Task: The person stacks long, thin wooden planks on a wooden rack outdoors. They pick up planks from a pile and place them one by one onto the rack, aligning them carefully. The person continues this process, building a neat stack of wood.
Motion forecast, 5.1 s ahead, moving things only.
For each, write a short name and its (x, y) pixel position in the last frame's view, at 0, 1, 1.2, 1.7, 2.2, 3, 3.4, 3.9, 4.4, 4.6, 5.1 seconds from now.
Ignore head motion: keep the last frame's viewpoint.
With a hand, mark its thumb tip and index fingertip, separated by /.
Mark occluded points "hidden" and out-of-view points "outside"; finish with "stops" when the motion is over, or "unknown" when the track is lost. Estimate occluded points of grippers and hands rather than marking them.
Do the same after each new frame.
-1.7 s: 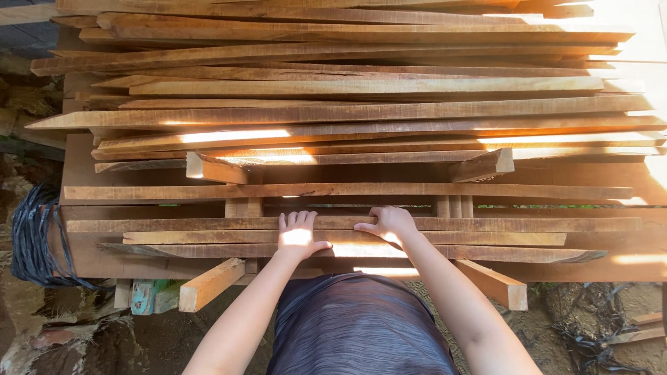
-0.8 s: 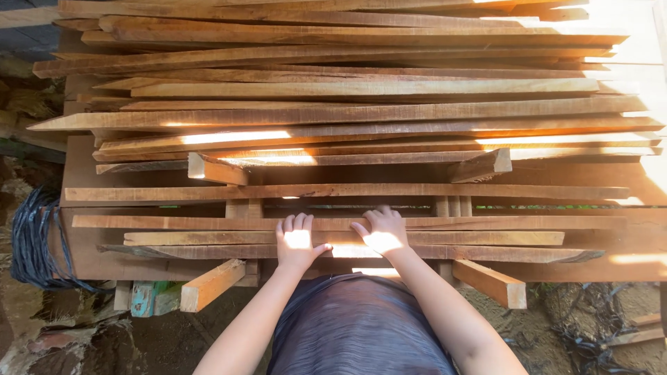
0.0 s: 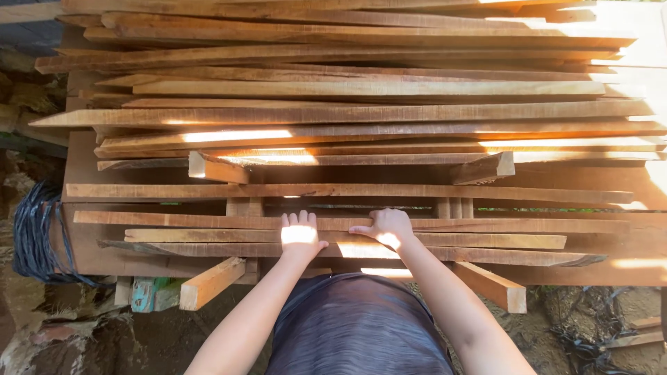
light tan square-ended plank: (351, 190) (351, 190) (351, 190) (351, 190) (351, 186) (352, 242) (355, 249) (354, 248) (351, 246) stops
left hand: (323, 248)/(309, 222) (326, 245)/(313, 211) (330, 251)/(313, 213) (328, 255)/(313, 211) (321, 202)/(313, 180) (308, 253)/(303, 233) (305, 259)/(304, 239) (303, 257)/(304, 249) (310, 255)/(310, 238) (309, 256)/(310, 239) (308, 258)/(311, 243)
right hand: (349, 232)/(374, 229) (359, 227)/(370, 218) (357, 229)/(370, 218) (351, 225)/(376, 220) (376, 201)/(385, 177) (385, 255)/(392, 236) (383, 259)/(396, 254) (378, 259)/(396, 258) (379, 256)/(386, 244) (381, 257)/(390, 248) (379, 260)/(393, 252)

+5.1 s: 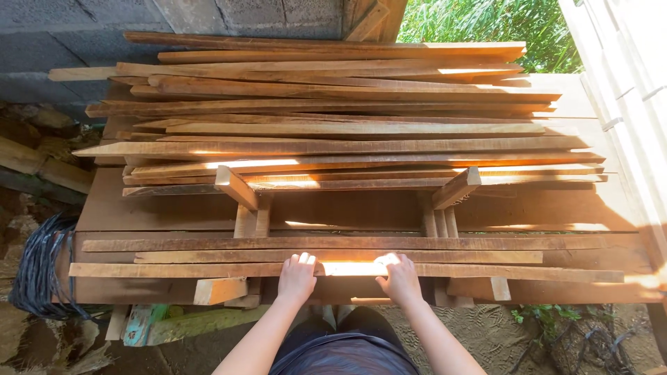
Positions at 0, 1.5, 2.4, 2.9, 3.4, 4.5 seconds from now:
light tan square-ended plank: (347, 269) (344, 277) (346, 287) stops
tan plank with pointed tip: (336, 146) (336, 146) (336, 146) (336, 141) (343, 160) (340, 263)
left hand: (311, 278)/(314, 263) (332, 283)/(333, 266) (341, 268)/(333, 268) (315, 158)/(304, 142) (309, 174)/(303, 159) (311, 274)/(308, 257)
right hand: (377, 281)/(389, 273) (346, 250)/(360, 245) (328, 240)/(334, 240) (358, 155)/(368, 134) (368, 171)/(375, 158) (365, 277)/(365, 260)

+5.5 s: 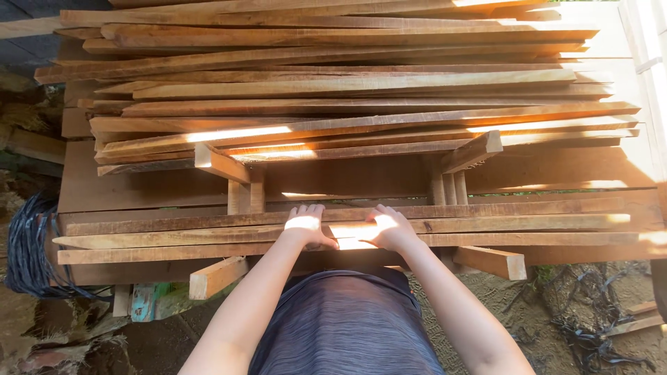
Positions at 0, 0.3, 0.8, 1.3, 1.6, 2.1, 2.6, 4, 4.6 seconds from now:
brown plank with dark streak: (365, 122) (365, 122) (365, 122) (365, 122) (365, 122) (365, 122) (365, 122) (353, 167) (333, 214)
left hand: (340, 250)/(322, 209) (339, 248)/(322, 209) (337, 245)/(323, 206) (336, 246)/(324, 207) (323, 253)/(325, 218) (327, 250)/(327, 218) (330, 152)/(327, 143) (337, 172)/(327, 159) (334, 222)/(328, 208)
right hand: (363, 244)/(371, 224) (361, 237)/(369, 220) (359, 237)/(360, 220) (362, 239)/(363, 223) (341, 222)/(354, 206) (335, 216)/(357, 208) (371, 148)/(374, 141) (375, 176)/(378, 153) (359, 225)/(363, 206)

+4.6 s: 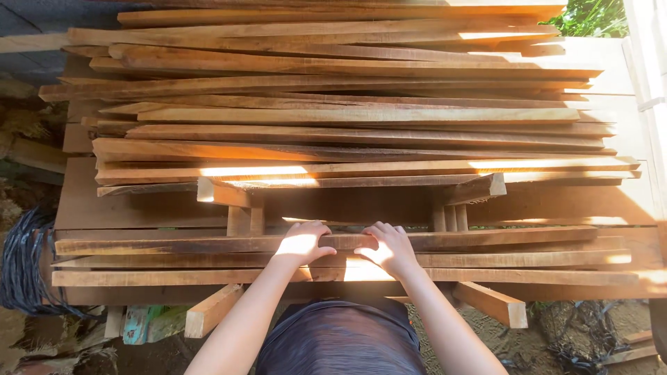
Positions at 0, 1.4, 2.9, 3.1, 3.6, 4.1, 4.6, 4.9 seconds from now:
brown plank with dark streak: (333, 242) (346, 240) (339, 237) (342, 224) (343, 206) (333, 197) stops
left hand: (335, 253)/(328, 237) (326, 258)/(317, 236) (325, 247)/(319, 234) (327, 231)/(322, 221) (324, 202)/(318, 198) (314, 115)/(297, 90) (302, 81)/(293, 85) (286, 12)/(274, 0)
right hand: (360, 257)/(364, 236) (353, 248)/(356, 234) (351, 239)/(359, 230) (355, 223)/(359, 216) (355, 198)/(359, 198) (368, 113)/(383, 90) (374, 75)/(383, 76) (376, 22)/(385, 10)

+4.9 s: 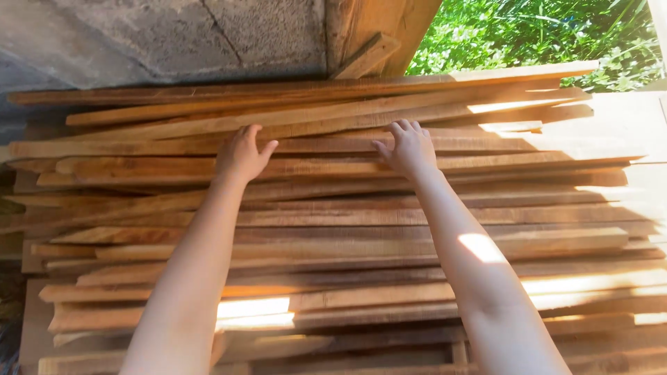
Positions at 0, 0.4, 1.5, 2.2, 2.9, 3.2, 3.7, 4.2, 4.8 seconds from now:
extra-long pale plank: (287, 117) (286, 122) (289, 184) (300, 237) outside outside outside outside outside
left hand: (272, 146)/(259, 130) (273, 127)/(250, 112) (271, 203)/(257, 199) (279, 277)/(272, 264) outside outside outside outside outside
right hand: (378, 145)/(387, 130) (360, 117)/(374, 96) (362, 201)/(383, 179) (397, 280)/(408, 263) outside outside outside outside outside

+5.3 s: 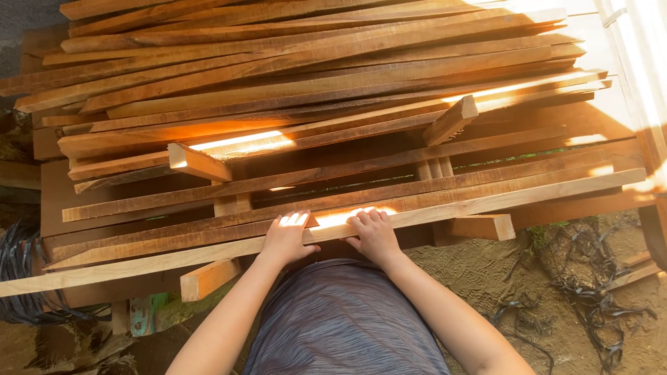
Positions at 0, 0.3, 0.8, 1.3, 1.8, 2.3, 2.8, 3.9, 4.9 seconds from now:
extra-long pale plank: (328, 232) (325, 232) (323, 227) (325, 226) (328, 224) (321, 198) (329, 193) (327, 193) (328, 198)
left hand: (317, 249)/(307, 210) (311, 246)/(307, 211) (310, 239)/(306, 224) (306, 244)/(298, 222) (306, 242)/(300, 225) (304, 209)/(298, 196) (305, 211)/(296, 194) (310, 220)/(297, 194) (305, 215)/(299, 197)
right hand: (345, 239)/(350, 221) (347, 238)/(350, 220) (352, 235)/(363, 217) (348, 235)/(353, 219) (349, 236)/(359, 224) (342, 207)/(345, 189) (335, 194)/(336, 185) (335, 201)/(336, 182) (337, 204)/(336, 186)

